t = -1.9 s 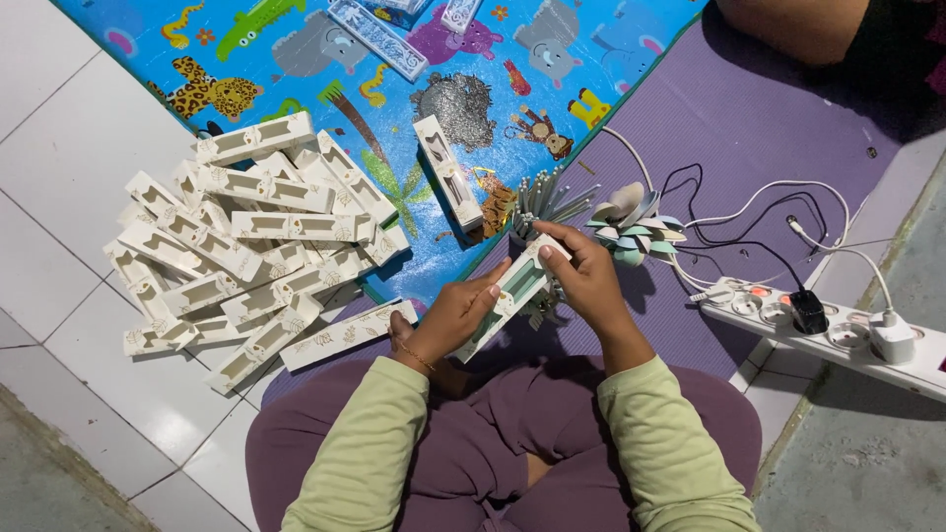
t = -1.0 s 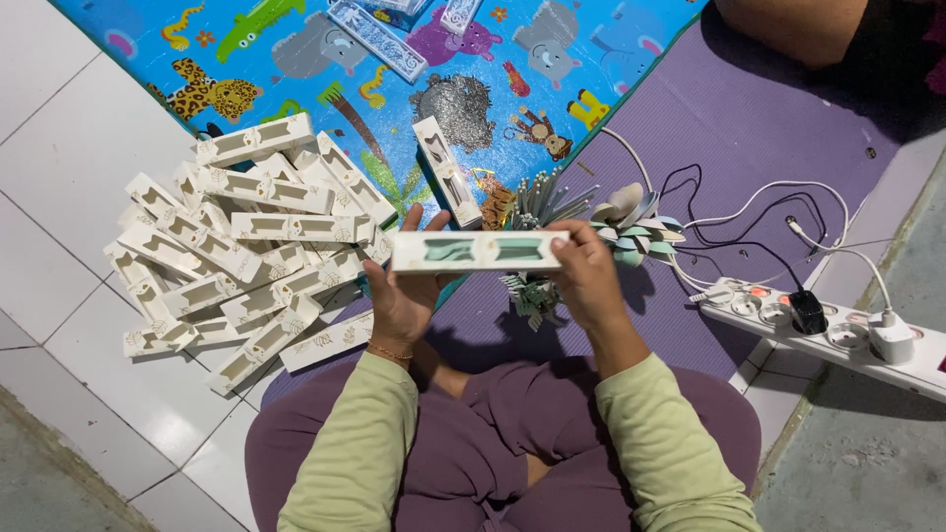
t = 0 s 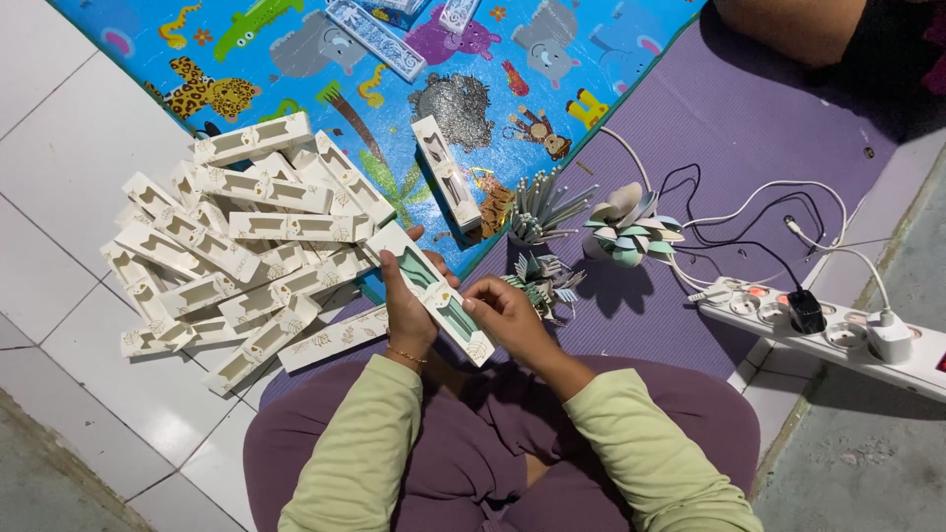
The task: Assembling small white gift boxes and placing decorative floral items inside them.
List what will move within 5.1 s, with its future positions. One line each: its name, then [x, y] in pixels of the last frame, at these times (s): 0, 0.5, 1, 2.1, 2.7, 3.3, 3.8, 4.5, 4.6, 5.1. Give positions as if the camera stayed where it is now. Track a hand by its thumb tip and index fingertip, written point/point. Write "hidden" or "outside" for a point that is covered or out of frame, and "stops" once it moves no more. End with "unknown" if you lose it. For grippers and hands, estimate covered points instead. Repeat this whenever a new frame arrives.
white window box with green cutlery: [430, 293] [442, 282] [442, 281] [439, 278] [440, 257] [439, 252] [448, 241] [420, 280] [414, 281] [412, 283]
left hand: [380, 254]/[420, 229] [453, 260]/[443, 236] [464, 266]/[444, 235] [458, 263]/[440, 235] [458, 265]/[446, 238] [449, 260]/[438, 234] [484, 284]/[463, 237] [350, 242]/[370, 217] stops
right hand: [464, 302]/[462, 299] [470, 288]/[469, 287] [476, 288]/[473, 287] [474, 288]/[469, 283] [489, 277]/[480, 262] [456, 316]/[472, 257] [470, 301]/[481, 248] [460, 333]/[454, 279] stops

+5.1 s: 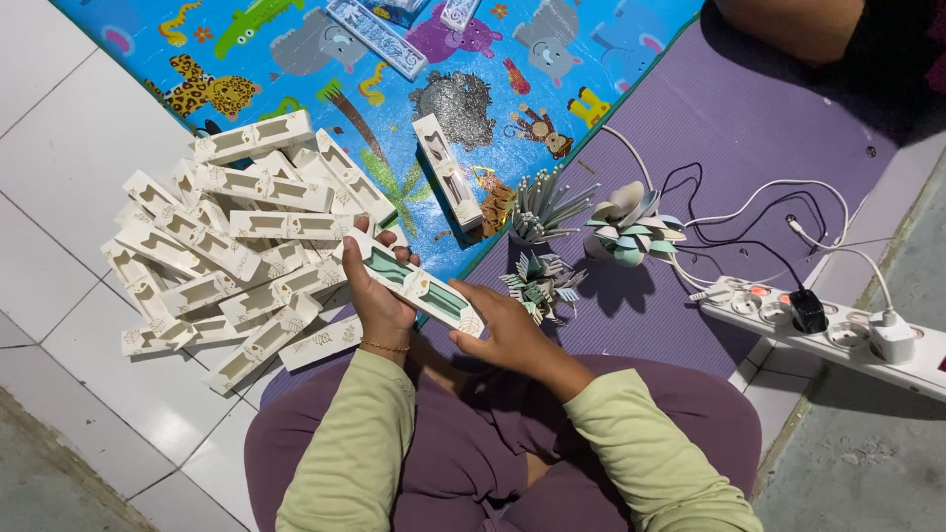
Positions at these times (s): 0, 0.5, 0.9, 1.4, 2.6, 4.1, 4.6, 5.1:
white window box with green cutlery: [412, 282] [445, 232] [443, 158] [452, 165] [449, 163] [424, 191] stops
left hand: [346, 242]/[366, 222] [324, 251]/[345, 221] [283, 253]/[303, 215] [265, 256]/[288, 215] [263, 254]/[289, 214] [265, 251]/[294, 215] stops
right hand: [455, 335]/[448, 282] [466, 291]/[476, 249] [440, 204]/[466, 178] [456, 218]/[482, 183] [456, 215]/[477, 180] [423, 235]/[452, 207] [431, 247]/[425, 220] [433, 246]/[415, 224]

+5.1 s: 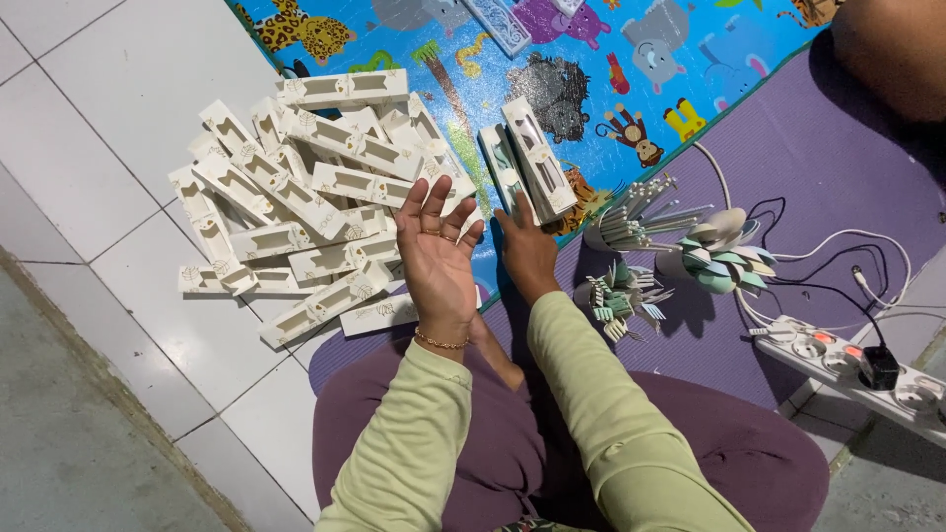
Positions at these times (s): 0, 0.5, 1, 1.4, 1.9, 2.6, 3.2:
right hand: [511, 235]/[498, 210] [506, 231]/[503, 201] [541, 199]/[564, 161] [541, 193]/[566, 162] [541, 203]/[570, 166] [538, 201]/[568, 166] [526, 189]/[565, 150]

